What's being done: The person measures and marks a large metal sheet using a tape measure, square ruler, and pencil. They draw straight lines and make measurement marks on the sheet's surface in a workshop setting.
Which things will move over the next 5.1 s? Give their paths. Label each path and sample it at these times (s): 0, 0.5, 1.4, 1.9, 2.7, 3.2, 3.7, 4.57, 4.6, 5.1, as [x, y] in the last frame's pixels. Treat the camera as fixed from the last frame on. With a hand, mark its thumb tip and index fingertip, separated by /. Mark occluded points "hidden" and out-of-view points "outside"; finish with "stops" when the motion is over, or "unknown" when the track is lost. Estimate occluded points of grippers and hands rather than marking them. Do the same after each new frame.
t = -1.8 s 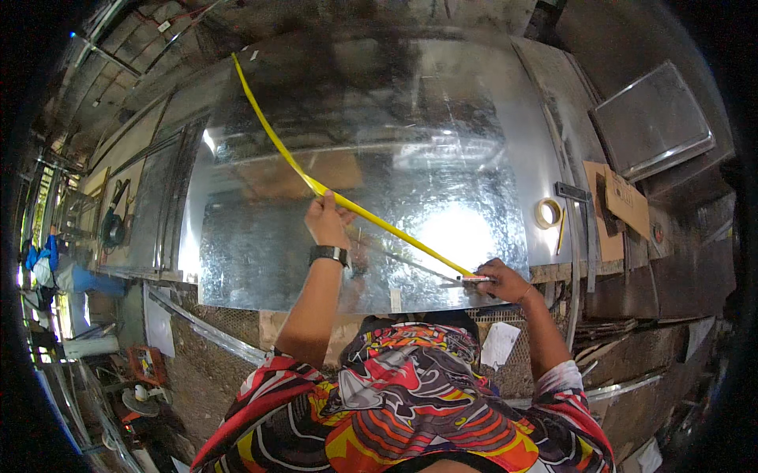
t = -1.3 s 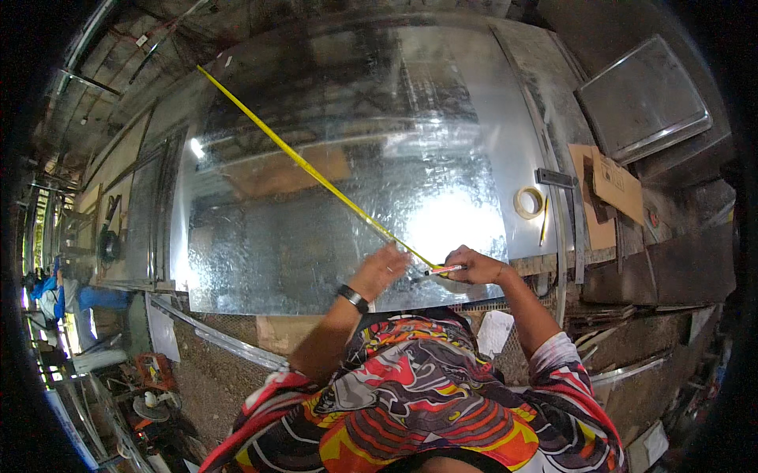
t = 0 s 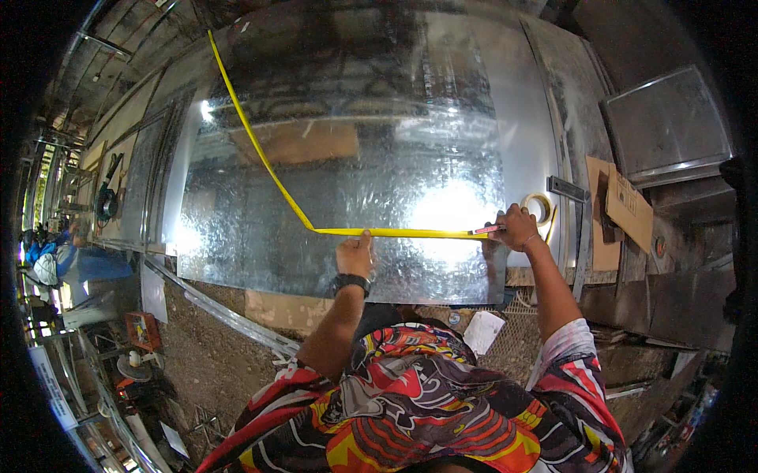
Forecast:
yellow and black tape measure: [500, 233] [499, 233] [487, 215] stops
red and white marker: [486, 231] [495, 232] [449, 162] [485, 173] [448, 249] [442, 249] stops
dark marker cap: [471, 233] [481, 235] [449, 210] [427, 194] stops
left hand: [371, 235]/[369, 238] [410, 258]/[404, 230] [411, 258]/[414, 234] [412, 258]/[415, 232] [409, 263]/[404, 230] [408, 262]/[405, 230] unknown
right hand: [492, 236]/[500, 225] [501, 239]/[504, 230] [440, 177]/[433, 178] [465, 176]/[467, 173] [427, 232]/[433, 241] stops

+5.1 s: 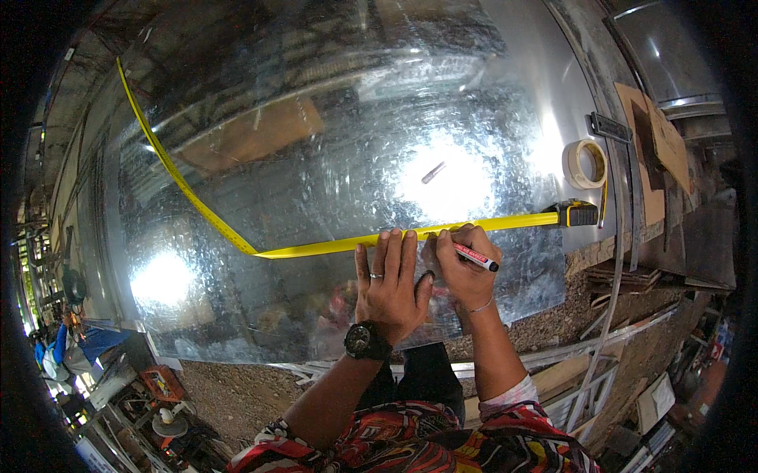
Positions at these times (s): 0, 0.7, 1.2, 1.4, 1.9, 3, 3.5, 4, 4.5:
red and white marker: [474, 255] [476, 254] [520, 244] [521, 244] [515, 246] [516, 246] [519, 248] [515, 249] [513, 251]
right hand: [442, 232]/[453, 243] [448, 229]/[459, 242] [490, 223]/[499, 233] [488, 225]/[494, 228] [485, 224]/[495, 236] [486, 222]/[496, 237] [489, 226]/[495, 228] [488, 228]/[493, 232] [486, 231]/[494, 239]

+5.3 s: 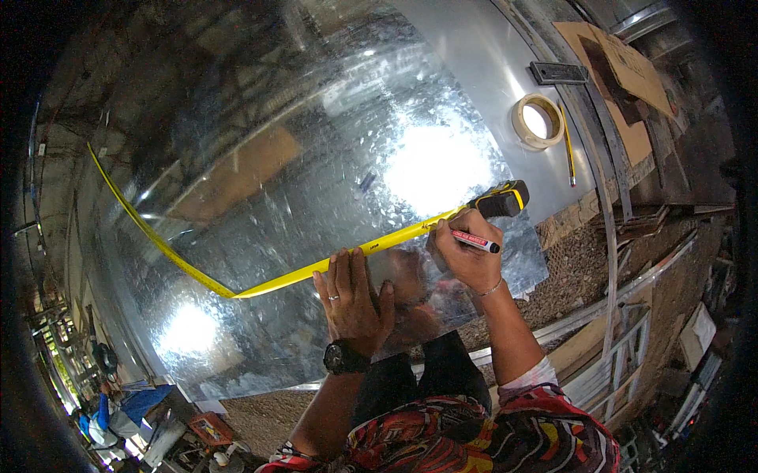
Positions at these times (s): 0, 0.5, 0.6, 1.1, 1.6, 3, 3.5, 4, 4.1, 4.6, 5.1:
yellow and black tape measure: [505, 199] [505, 199] [505, 199] [505, 199] [505, 199] [477, 209] [408, 290] [395, 335] [400, 328] [324, 373] [375, 341]
red and white marker: [474, 240] [480, 239] [478, 239] [478, 242] [479, 240] [506, 216] [460, 287] [446, 317] [457, 305] [370, 344] [428, 288]
right hand: [439, 223]/[453, 231] [445, 223]/[455, 230] [445, 222]/[455, 230] [444, 224]/[456, 231] [446, 222]/[455, 230] [488, 221]/[481, 197] [414, 318]/[416, 276] [404, 333]/[422, 308] [414, 316]/[431, 299] [336, 356]/[348, 340] [382, 311]/[393, 285]

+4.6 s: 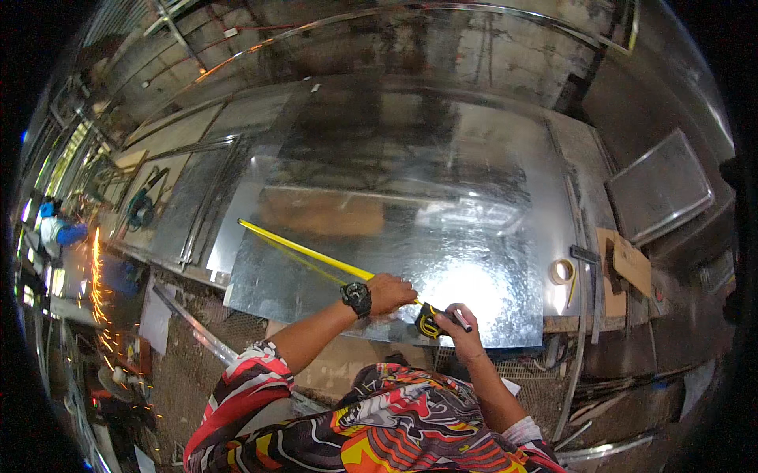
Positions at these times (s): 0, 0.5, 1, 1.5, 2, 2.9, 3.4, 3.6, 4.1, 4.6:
yellow and black tape measure: [432, 320] [475, 310] [525, 315] [551, 309] [549, 301] stops
red and white marker: [461, 319] [501, 303] [543, 314] [560, 330] [580, 330] [558, 310] [511, 361] [496, 375] [469, 340] [461, 345]
dark marker cap: hidden hidden hidden hidden hidden [502, 316] [475, 370] [461, 376] hidden hidden
left hand: [406, 303]/[408, 299] [409, 300]/[409, 291] [501, 311]/[504, 290] [547, 312]/[539, 306] [540, 299]/[534, 285] [510, 321]/[507, 311] [489, 371]/[488, 360] [471, 377]/[472, 364] [387, 402]/[385, 399] [408, 439]/[407, 438]
right hand: [438, 319]/[447, 315] [479, 303]/[485, 297] [528, 310]/[529, 310] [554, 322]/[560, 313] [577, 321]/[581, 311] [541, 309]/[542, 311] [491, 363]/[492, 364] [478, 375]/[474, 376] [446, 343]/[456, 343] [436, 340]/[442, 342]

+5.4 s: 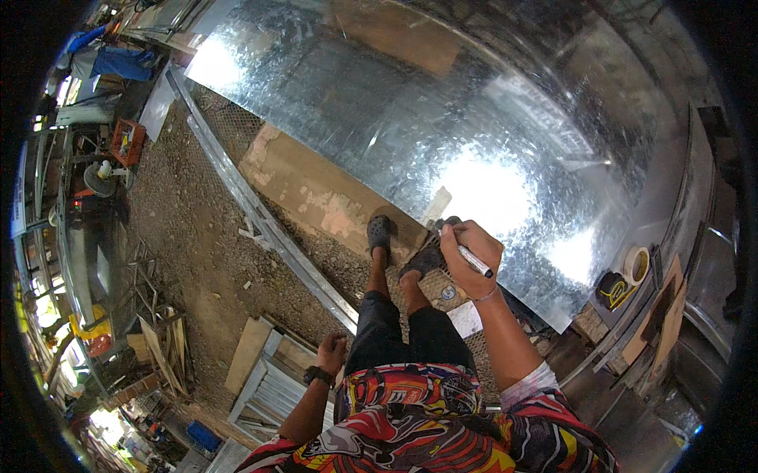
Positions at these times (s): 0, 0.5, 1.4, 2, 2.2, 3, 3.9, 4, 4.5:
red and white marker: [473, 260] [473, 260] [474, 260] [474, 262] [473, 263] [472, 263] [473, 261] [473, 261] [518, 260]
left hand: [343, 340]/[343, 337] [344, 335]/[345, 332] [344, 336]/[344, 333] [345, 336]/[345, 332] [345, 335]/[345, 331] [345, 334]/[345, 331] [344, 334]/[345, 331] [344, 334]/[345, 331] [366, 308]/[365, 306]

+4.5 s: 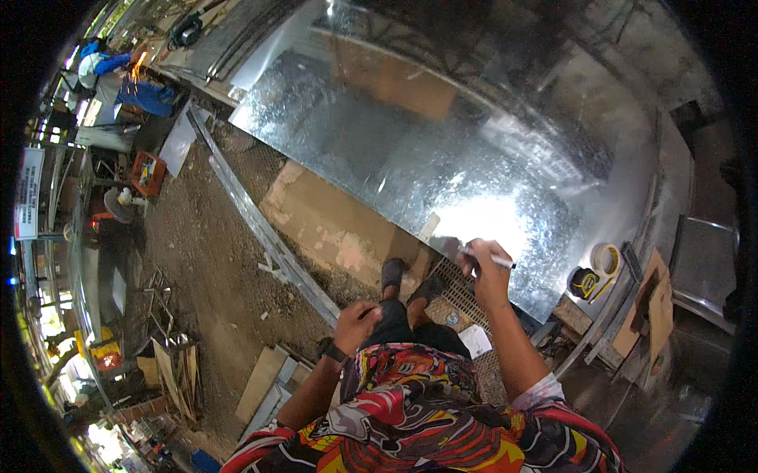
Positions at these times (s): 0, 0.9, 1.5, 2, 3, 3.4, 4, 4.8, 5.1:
red and white marker: [491, 258] [476, 295] [477, 316] [516, 347] [431, 280] [421, 283] [415, 279] stops
dark marker cap: hidden [417, 285] [430, 310] [485, 348] hidden hidden hidden hidden hidden
left hand: [381, 310]/[380, 311] [439, 302]/[442, 289] [458, 329]/[455, 313] [506, 356]/[502, 346] [354, 148]/[360, 140] [364, 140]/[377, 129] stops
right hand: [474, 240]/[466, 250] [496, 277]/[471, 283] [476, 302]/[456, 280] [516, 333]/[494, 316] [431, 256]/[432, 267] [427, 255]/[444, 253] [428, 253]/[424, 258] stops

